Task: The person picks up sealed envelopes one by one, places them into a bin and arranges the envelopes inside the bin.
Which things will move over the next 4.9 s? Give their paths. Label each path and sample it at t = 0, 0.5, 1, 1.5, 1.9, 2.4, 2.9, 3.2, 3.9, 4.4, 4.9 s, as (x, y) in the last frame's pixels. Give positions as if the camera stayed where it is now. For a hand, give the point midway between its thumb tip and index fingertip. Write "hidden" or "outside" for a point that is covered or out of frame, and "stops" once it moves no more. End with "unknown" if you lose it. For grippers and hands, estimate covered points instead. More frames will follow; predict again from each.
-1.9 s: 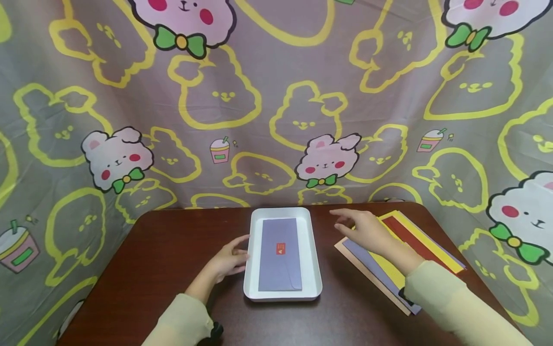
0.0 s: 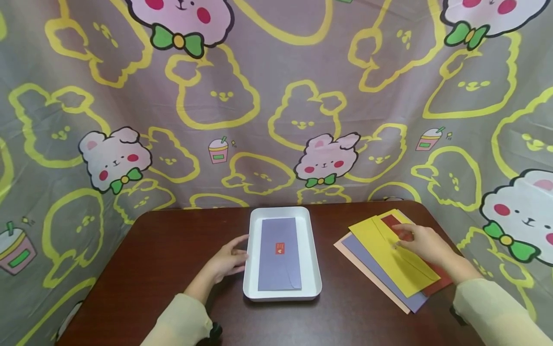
yellow envelope with round seal: (391, 254) (391, 254) (391, 254) (390, 253) (390, 253) (391, 253) (388, 252) (386, 252) (381, 247) (375, 239) (364, 233)
right hand: (396, 237) (398, 250) stops

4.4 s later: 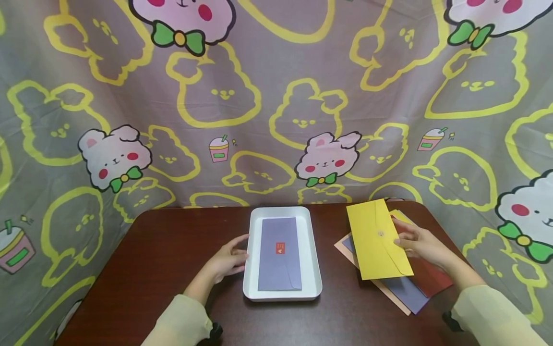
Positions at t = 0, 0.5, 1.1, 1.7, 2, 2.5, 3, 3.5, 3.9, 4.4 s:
yellow envelope with round seal: (377, 239) (365, 233) (346, 227) (322, 229) (311, 237) (300, 245) (293, 251) (288, 250) (284, 249) (282, 251)
right hand: (393, 230) (382, 224) (363, 217) (339, 219) (326, 226) (316, 234) (307, 239) (301, 238) (298, 239) (292, 246)

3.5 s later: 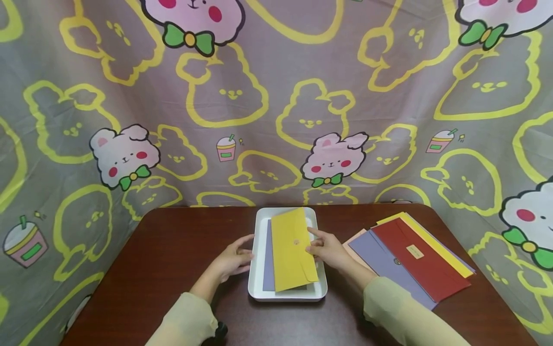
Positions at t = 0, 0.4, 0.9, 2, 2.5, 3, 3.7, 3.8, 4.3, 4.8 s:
right hand: (307, 239) (304, 239) (297, 246) (295, 256) (295, 256) (295, 256) (297, 244) (298, 243) (307, 234) (325, 223)

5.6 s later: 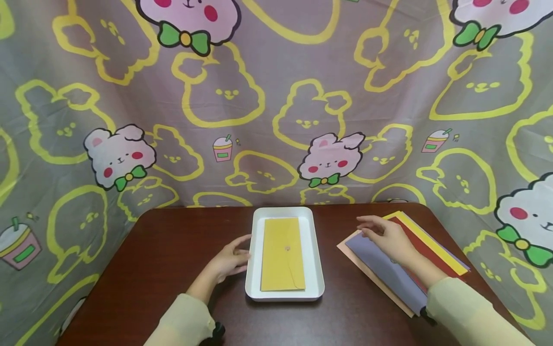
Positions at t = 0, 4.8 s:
red envelope with gold sticker: (423, 249) (408, 256)
right hand: (359, 226) (429, 249)

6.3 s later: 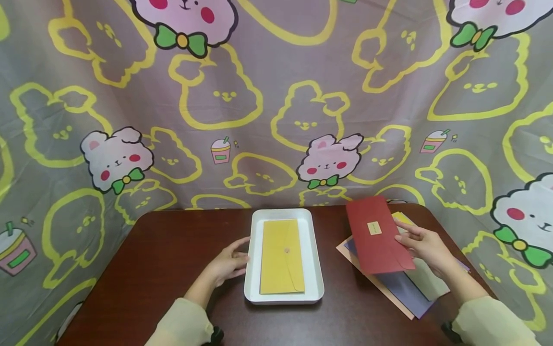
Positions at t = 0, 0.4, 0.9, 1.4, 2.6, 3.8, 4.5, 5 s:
red envelope with gold sticker: (378, 235) (363, 235) (345, 235) (330, 229) (290, 248) (281, 253) stops
right hand: (396, 230) (380, 228) (363, 228) (348, 224) (302, 241) (292, 255) (291, 263) (291, 264)

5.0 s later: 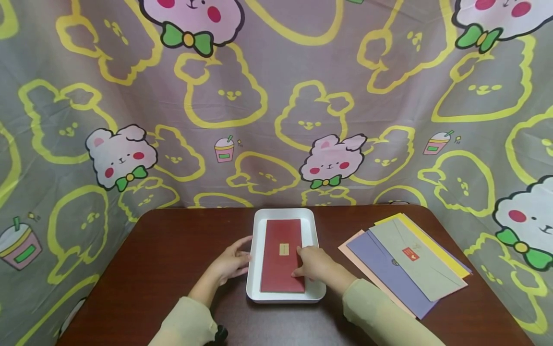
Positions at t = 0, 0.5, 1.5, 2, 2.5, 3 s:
right hand: (293, 263) (293, 258) (311, 247) (358, 233) (384, 231) (407, 229)

